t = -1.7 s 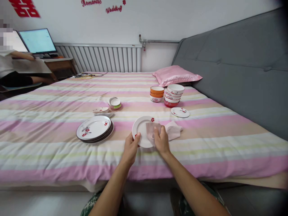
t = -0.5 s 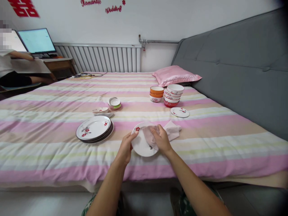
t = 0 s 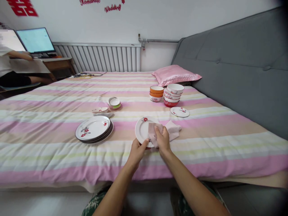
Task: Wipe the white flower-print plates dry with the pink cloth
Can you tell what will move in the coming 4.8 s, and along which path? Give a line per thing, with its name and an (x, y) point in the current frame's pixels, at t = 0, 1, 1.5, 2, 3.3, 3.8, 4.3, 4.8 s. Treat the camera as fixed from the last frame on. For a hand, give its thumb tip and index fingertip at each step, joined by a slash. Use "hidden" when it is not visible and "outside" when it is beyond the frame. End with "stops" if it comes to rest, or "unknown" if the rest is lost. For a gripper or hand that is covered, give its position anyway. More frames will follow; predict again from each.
white plate with red flowers: (148, 132) (147, 142) (148, 134) (143, 132) (143, 132) (147, 140) (148, 154) (148, 138)
pink cloth: (166, 131) (166, 132) (166, 131) (159, 132) (164, 131) (165, 132) (163, 135) (166, 131)
left hand: (151, 138)/(151, 138) (141, 147)/(142, 147) (148, 139)/(148, 137) (146, 137)/(144, 134) (144, 138)/(143, 135) (143, 145)/(144, 142) (139, 150)/(141, 149) (142, 135)/(145, 134)
right hand: (156, 126)/(157, 128) (153, 129)/(154, 132) (157, 125)/(157, 128) (163, 123)/(155, 126) (156, 128)/(154, 128) (156, 127)/(158, 134) (149, 137)/(151, 141) (155, 127)/(156, 132)

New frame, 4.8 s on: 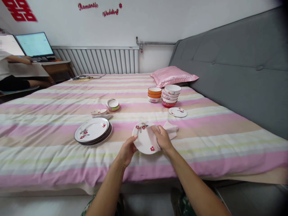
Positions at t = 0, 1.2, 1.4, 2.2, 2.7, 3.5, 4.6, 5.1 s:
white plate with red flowers: (146, 138) (147, 157) (146, 155) (145, 136) (146, 146) (140, 136) hidden (134, 134)
left hand: (140, 136)/(143, 134) (143, 162)/(146, 151) (143, 156)/(146, 148) (146, 137)/(146, 134) (145, 146)/(145, 141) (138, 135)/(138, 133) unknown
right hand: (153, 128)/(154, 133) (145, 141)/(148, 142) (145, 138)/(148, 140) (154, 127)/(155, 129) (150, 132)/(152, 134) (151, 131)/(147, 129) (133, 154)/(130, 139) (140, 151)/(133, 137)

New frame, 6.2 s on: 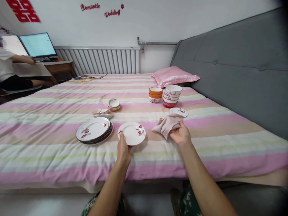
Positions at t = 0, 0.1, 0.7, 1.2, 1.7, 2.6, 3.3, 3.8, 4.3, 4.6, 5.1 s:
white plate with red flowers: (132, 133) (134, 135) (138, 136) (136, 133) (143, 137) (124, 132) (134, 135) (142, 138) (136, 135) (128, 133) (134, 132)
pink cloth: (167, 125) (170, 119) (164, 124) (152, 137) (154, 135) (152, 136) (152, 137) (154, 136) (155, 135) (152, 137) (151, 138)
left hand: (122, 132)/(127, 130) (125, 132)/(130, 131) (128, 132)/(134, 132) (124, 132)/(131, 130) (133, 134)/(140, 133) (109, 131)/(118, 127) unknown
right hand: (180, 120)/(174, 116) (182, 115)/(174, 111) (173, 118)/(168, 120) (132, 153)/(129, 139) (136, 147)/(134, 133) (130, 156)/(131, 137) (130, 163)/(127, 139) (135, 149)/(134, 131) (136, 143)/(138, 127) (131, 153)/(133, 132) (130, 158)/(130, 135)

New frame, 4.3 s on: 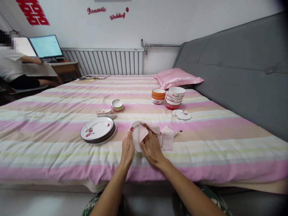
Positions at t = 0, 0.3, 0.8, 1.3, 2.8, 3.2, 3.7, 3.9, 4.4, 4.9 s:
white plate with red flowers: (140, 136) (132, 133) (138, 133) (141, 134) (135, 136) (144, 142) (146, 148) (142, 142) (140, 133) (148, 140)
pink cloth: (158, 136) (155, 137) (155, 139) (156, 137) (155, 131) (157, 129) (154, 139) (153, 138) (160, 138) (153, 132)
left hand: (130, 131)/(139, 132) (120, 130)/(129, 128) (126, 132)/(136, 131) (134, 133)/(142, 133) (128, 132)/(131, 132) (137, 135)/(139, 137) (142, 138)/(145, 142) (137, 135)/(141, 136) (136, 133)/(139, 131) (138, 132)/(141, 130)
right hand: (140, 143)/(142, 127) (135, 153)/(137, 132) (133, 158)/(134, 135) (139, 146)/(139, 128) (164, 126)/(156, 124) (165, 121)/(154, 122) (146, 133)/(145, 129) (147, 129)/(147, 130) (149, 131)/(149, 133) (153, 128)/(152, 128)

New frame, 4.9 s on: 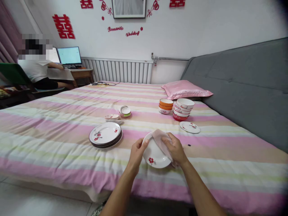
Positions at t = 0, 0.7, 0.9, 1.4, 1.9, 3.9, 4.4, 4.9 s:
white plate with red flowers: (158, 150) (144, 144) (145, 144) (153, 147) (147, 141) (194, 121) (193, 123) (191, 125)
pink cloth: (163, 143) (166, 151) (167, 151) (162, 144) (167, 149) (166, 133) (168, 138) (170, 145)
left hand: (148, 140)/(150, 139) (138, 138)/(139, 137) (139, 139)/(140, 137) (150, 147)/(150, 146) (148, 143)/(149, 149) (191, 118)/(192, 121) (192, 120)/(190, 122) (173, 119)/(167, 118)
right hand: (163, 138)/(162, 138) (154, 142)/(154, 144) (156, 143)/(156, 146) (161, 138)/(159, 139) (157, 141)/(157, 143) (163, 124)/(164, 123) unknown

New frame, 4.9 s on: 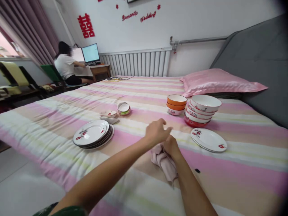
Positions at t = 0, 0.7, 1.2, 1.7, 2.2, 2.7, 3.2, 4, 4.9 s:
pink cloth: (164, 162) (163, 159) (166, 154) (176, 143) (164, 126) (165, 156) (168, 157) (167, 158) (172, 143)
white plate with red flowers: (92, 131) (92, 133) (142, 116) (155, 124) (156, 132) (158, 135) (164, 137) (161, 135) (151, 131)
left hand: (172, 128)/(165, 125) (93, 145)/(96, 138) (135, 117)/(138, 116) (146, 120)/(150, 119) (155, 128)/(158, 124) (156, 129)/(160, 134) (156, 130)/(164, 135) (159, 136)/(159, 128) (148, 126)/(147, 123)
right hand: (160, 136)/(159, 134) (159, 139)/(158, 137) (170, 130)/(172, 127) (185, 121)/(195, 111) (149, 132)/(148, 119) (156, 129)/(154, 118) (172, 123)/(168, 123) (175, 122)/(173, 120) (178, 130)/(175, 127)

